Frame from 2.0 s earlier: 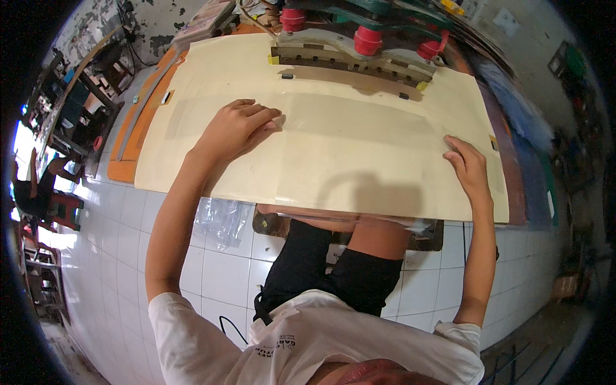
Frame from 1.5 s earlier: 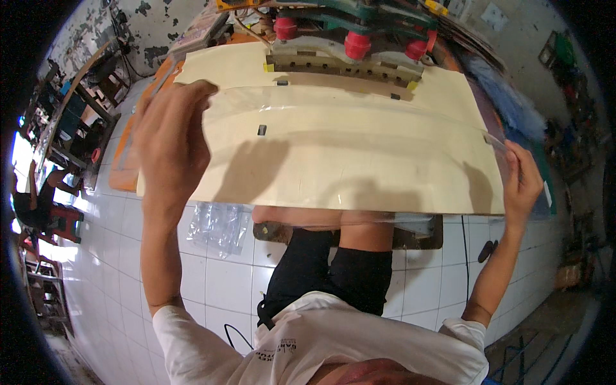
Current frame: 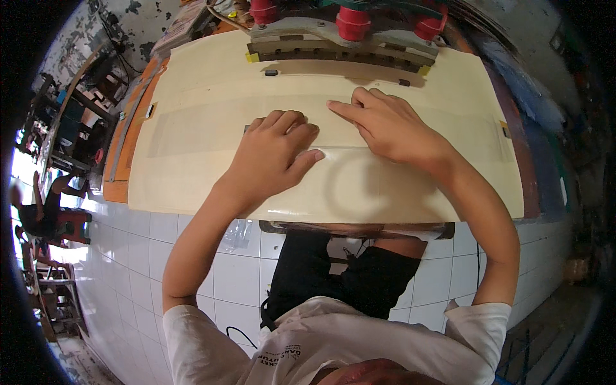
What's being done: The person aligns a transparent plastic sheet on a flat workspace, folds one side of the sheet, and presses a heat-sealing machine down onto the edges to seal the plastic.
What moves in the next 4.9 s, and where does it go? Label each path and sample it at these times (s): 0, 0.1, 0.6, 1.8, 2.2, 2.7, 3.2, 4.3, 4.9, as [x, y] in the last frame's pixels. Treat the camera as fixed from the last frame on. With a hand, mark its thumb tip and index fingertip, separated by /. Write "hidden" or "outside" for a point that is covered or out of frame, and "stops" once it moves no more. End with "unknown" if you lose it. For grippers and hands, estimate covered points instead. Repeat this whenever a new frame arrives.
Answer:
transparent plastic sheet: [356, 173] [352, 174] [348, 182] [355, 186] [355, 185] [362, 186] [362, 189] [339, 187] [342, 190]
left hand: [315, 153]/[309, 133] [315, 155]/[310, 133] [316, 154]/[309, 135] [354, 163]/[356, 129] [370, 171]/[364, 120] [371, 176]/[365, 118] [373, 176]/[366, 119] [342, 191]/[321, 143] [313, 174]/[291, 130]
right hand: [361, 121]/[340, 105] [357, 120]/[333, 105] [443, 155]/[421, 136] [417, 164]/[413, 135] [403, 176]/[400, 126] [385, 195]/[392, 153] [423, 192]/[440, 156] [394, 183]/[400, 137] [394, 170]/[399, 129]

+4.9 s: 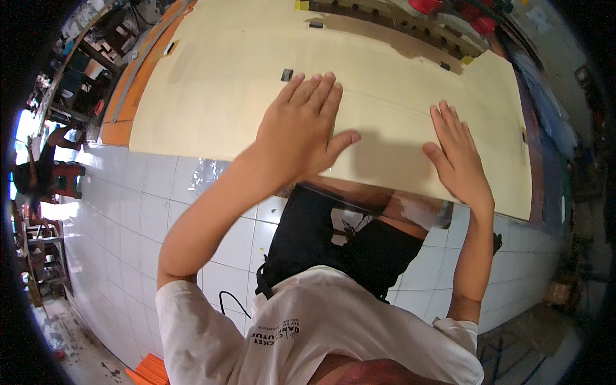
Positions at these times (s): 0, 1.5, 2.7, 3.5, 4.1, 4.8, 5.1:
transparent plastic sheet: [375, 154] [379, 108] [373, 110] [369, 103] [378, 121] stops
left hand: [352, 131]/[335, 83] [291, 49]/[273, 19] [313, 52]/[295, 18] [314, 57]/[291, 17] unknown
right hand: [427, 145]/[436, 108] [466, 95]/[474, 78] [464, 92]/[469, 76] unknown

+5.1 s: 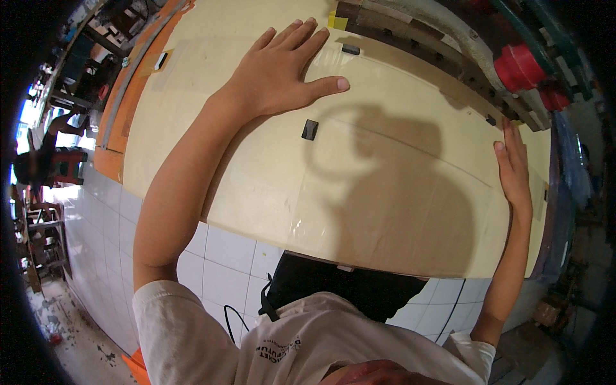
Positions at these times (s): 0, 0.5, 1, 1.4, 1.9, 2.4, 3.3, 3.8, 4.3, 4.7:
transparent plastic sheet: [402, 157] [400, 157] [400, 158] [400, 158] [400, 164] [395, 163] [389, 161] [401, 163] [396, 157] [408, 161]

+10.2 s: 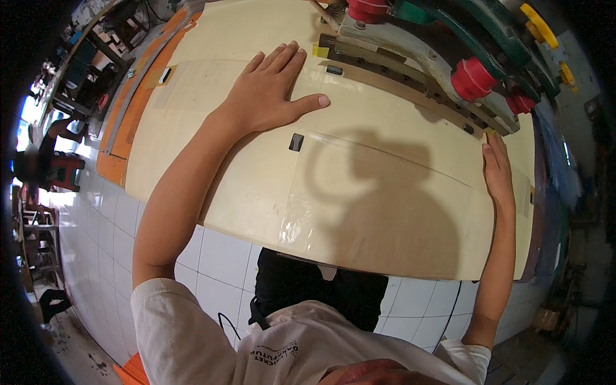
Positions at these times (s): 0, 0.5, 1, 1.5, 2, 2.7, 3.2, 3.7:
transparent plastic sheet: [380, 168] [379, 169] [378, 170] [378, 168] [383, 171] [387, 179] stops

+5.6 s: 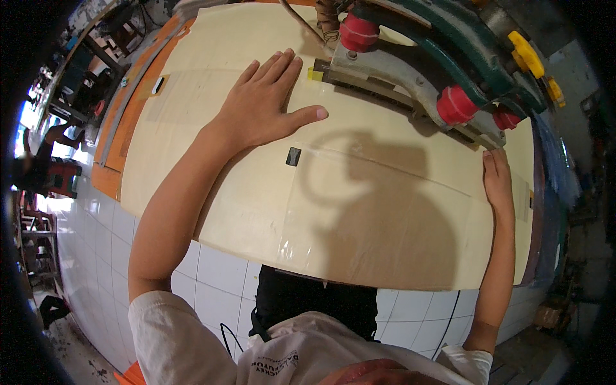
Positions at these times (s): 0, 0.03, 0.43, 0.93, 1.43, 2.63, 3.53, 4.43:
right hand: [488, 152]/[485, 147] [489, 151]/[486, 147] [488, 151]/[486, 141] [489, 150]/[487, 139] [489, 150]/[487, 149] [485, 150]/[486, 135] [483, 150]/[486, 130] [486, 152]/[487, 137]

